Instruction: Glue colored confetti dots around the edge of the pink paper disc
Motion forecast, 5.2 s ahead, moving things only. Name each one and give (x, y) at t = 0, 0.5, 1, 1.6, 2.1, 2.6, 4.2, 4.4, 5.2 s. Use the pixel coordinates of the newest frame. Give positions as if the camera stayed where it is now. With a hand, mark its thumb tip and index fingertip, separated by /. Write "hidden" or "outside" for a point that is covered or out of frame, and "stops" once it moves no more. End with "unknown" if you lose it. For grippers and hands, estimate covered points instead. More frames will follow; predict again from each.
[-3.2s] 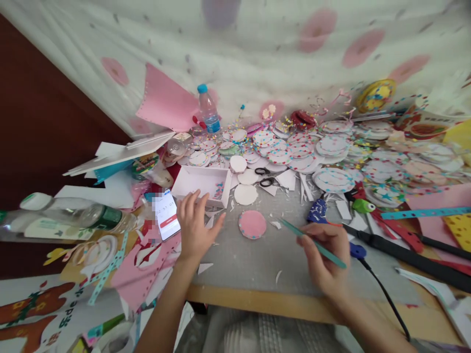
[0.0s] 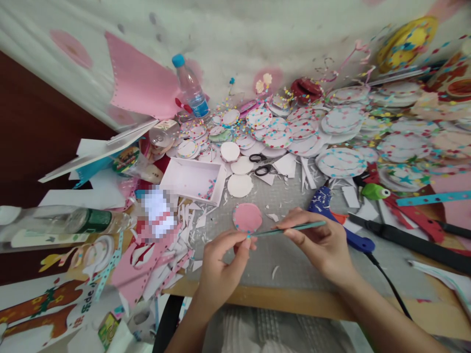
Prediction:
teal tweezers: (291, 228) (293, 229) (252, 278) (226, 258) (250, 271) (248, 270) (246, 272) (248, 272) (274, 273)
blue hot glue gun: (331, 214) (331, 214) (331, 214) (328, 216) (320, 236) (309, 241) (327, 246) (365, 227) (314, 222)
tiny blue confetti dot: (249, 235) (249, 235) (236, 242) (218, 229) (252, 236) (252, 237) (250, 239) (249, 239) (256, 238)
left hand: (248, 241)/(255, 240) (245, 240)/(253, 240) (246, 250)/(255, 270) (225, 234)/(229, 250) (256, 247)/(256, 268) (254, 249)/(254, 269) (252, 250)/(252, 272) (252, 250)/(254, 271) (261, 244)/(261, 271)
right hand: (284, 231)/(280, 229) (285, 229)/(281, 228) (283, 280)/(259, 272) (326, 230)/(327, 213) (310, 248)/(303, 249) (287, 253)/(302, 259) (315, 255)/(319, 246) (350, 242)/(361, 222) (270, 261)/(275, 280)

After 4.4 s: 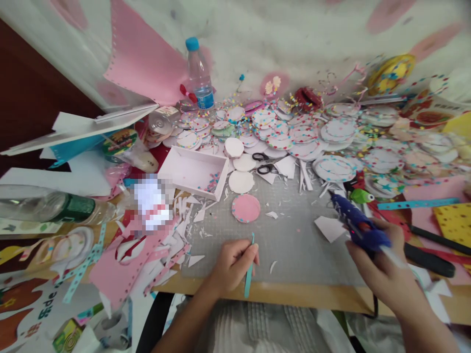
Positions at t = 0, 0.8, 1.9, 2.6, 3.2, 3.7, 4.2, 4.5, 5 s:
teal tweezers: (250, 266) (278, 266) (284, 244) (283, 243) (280, 242) (319, 244) (232, 174) (222, 180) (221, 183)
blue hot glue gun: (359, 225) (326, 215) stops
tiny blue confetti dot: (252, 233) (260, 232) (260, 224) (260, 225) (259, 224) hidden hidden hidden hidden
left hand: (256, 244)/(256, 266) (266, 238)/(264, 265) (261, 260)/(262, 234) (261, 259)/(262, 233) (261, 259)/(262, 233) (224, 233)/(229, 224) (215, 204)/(205, 200) (211, 205)/(206, 200) (211, 209)/(208, 203)
right hand: (343, 238)/(354, 221) (274, 255)/(279, 273) (271, 236)/(279, 240) (272, 236)/(280, 240) (270, 237)/(277, 241) (299, 235)/(309, 234) (224, 181)/(227, 176) (218, 184)/(220, 185) (216, 187)/(215, 188)

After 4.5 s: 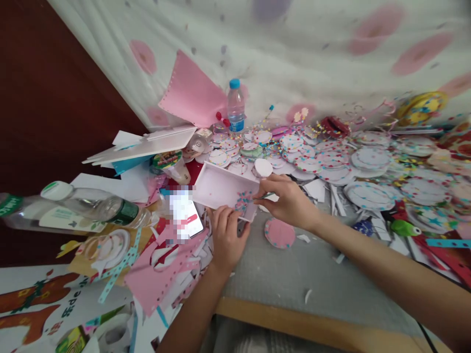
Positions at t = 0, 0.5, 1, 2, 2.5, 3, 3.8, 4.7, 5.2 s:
teal tweezers: (261, 196) (257, 199) (257, 200) (410, 286) (391, 298) (382, 293) (315, 305) (285, 292) (285, 286)
blue hot glue gun: (364, 231) (364, 231) (364, 231) (364, 231) (364, 231) (364, 231) (364, 231) (364, 231) (367, 248)
tiny blue confetti dot: hidden hidden hidden (337, 258) (319, 275) (313, 275) (291, 255) (281, 249) (288, 250)
left hand: (245, 220)/(242, 214) (245, 223)/(246, 217) (246, 223)/(247, 217) (266, 249)/(274, 245) (313, 281)/(320, 280) (307, 277)/(313, 285) (301, 268)/(313, 290) (286, 262)/(288, 286) (290, 264)/(290, 288)
right hand: (256, 200)/(259, 201) (252, 202)/(252, 203) (252, 203)/(251, 204) (380, 276)/(404, 287) (366, 292)/(388, 302) (364, 291)/(387, 298) (329, 313)/(315, 317) (308, 261)/(288, 240) (368, 263)/(375, 249)

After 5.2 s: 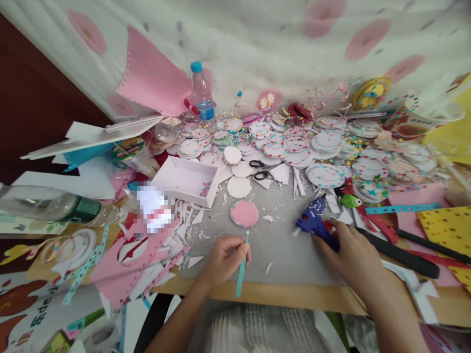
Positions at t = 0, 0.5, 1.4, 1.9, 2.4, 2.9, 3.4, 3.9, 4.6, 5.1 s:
teal tweezers: (243, 264) (243, 266) (245, 268) (245, 267) (243, 267) (247, 268) (266, 262) (283, 243) (277, 246) (275, 245)
blue hot glue gun: (318, 223) (311, 228) (296, 238) (295, 238) (303, 240) (313, 221) (311, 216) stops
tiny blue confetti dot: (248, 231) (249, 233) (251, 237) (250, 237) (248, 235) (242, 230) (253, 234) (264, 218) (258, 225) (252, 226)
left hand: (248, 244)/(248, 265) (250, 246)/(250, 268) (250, 249)/(249, 269) (250, 249)/(249, 269) (249, 247)/(248, 268) (246, 241)/(252, 259) (257, 237)/(253, 259) (248, 233)/(253, 201) (250, 226)/(246, 199) (248, 234)/(251, 202)

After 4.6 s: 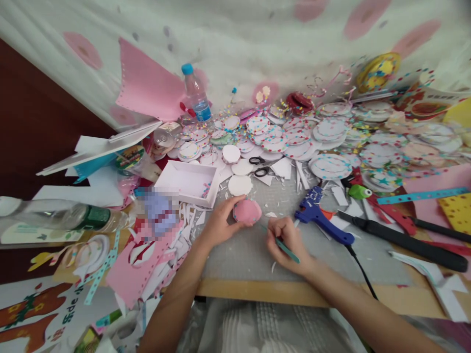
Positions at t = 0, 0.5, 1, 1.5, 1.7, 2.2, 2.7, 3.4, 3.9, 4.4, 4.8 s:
teal tweezers: (280, 243) (277, 243) (277, 243) (272, 242) (272, 242) (272, 243) (271, 242) (280, 249) (284, 203) (209, 179) (208, 181)
left hand: (252, 225)/(247, 198) (251, 232)/(252, 200) (246, 226)/(250, 200) (247, 225)/(250, 201) (247, 225)/(250, 200) (247, 226)/(250, 200) (246, 225)/(250, 200) (246, 229)/(248, 200) (215, 207)/(197, 189) (211, 203)/(195, 188) (211, 203)/(194, 188)
right hand: (268, 234)/(277, 237) (268, 236)/(276, 239) (267, 237)/(275, 239) (263, 237)/(270, 239) (264, 237)/(270, 239) (264, 237)/(269, 239) (264, 237)/(269, 240) (269, 241)/(279, 247) (260, 201)/(260, 192) (205, 185)/(203, 182) (203, 185)/(205, 181)

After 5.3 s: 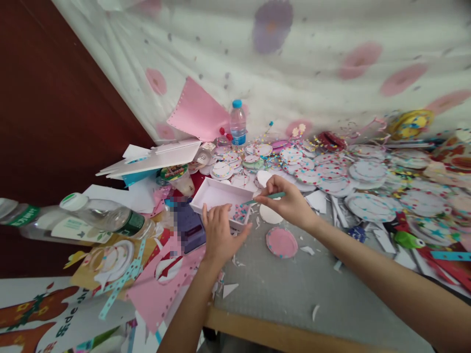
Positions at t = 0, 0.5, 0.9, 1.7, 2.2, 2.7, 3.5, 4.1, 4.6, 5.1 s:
teal tweezers: (266, 197) (326, 246) (356, 275) (354, 285) (360, 283) (422, 312) (302, 305) (289, 300) stops
blue hot glue gun: (356, 235) (356, 235) (356, 235) (356, 235) (356, 235) (356, 235) (356, 235) (397, 270) (364, 274) (357, 272)
tiny teal confetti dot: (246, 203) (279, 239) (306, 260) (303, 264) (307, 261) (346, 266) (276, 256) (290, 259) (293, 261) (296, 265)
left hand: (247, 223)/(234, 207) (280, 248)/(280, 237) (305, 260)/(305, 261) (309, 270)/(304, 270) (293, 267)/(292, 267) (239, 205)/(238, 201) (288, 268)/(305, 299) (294, 278)/(291, 307) stops
right hand: (255, 198)/(273, 194) (316, 240)/(344, 242) (347, 265)/(373, 277) (346, 276)/(373, 290) (351, 275)/(386, 291) (407, 301)/(462, 338) (375, 315)/(365, 298) (406, 291)/(397, 268) (344, 286)/(364, 300) (346, 287)/(359, 298)

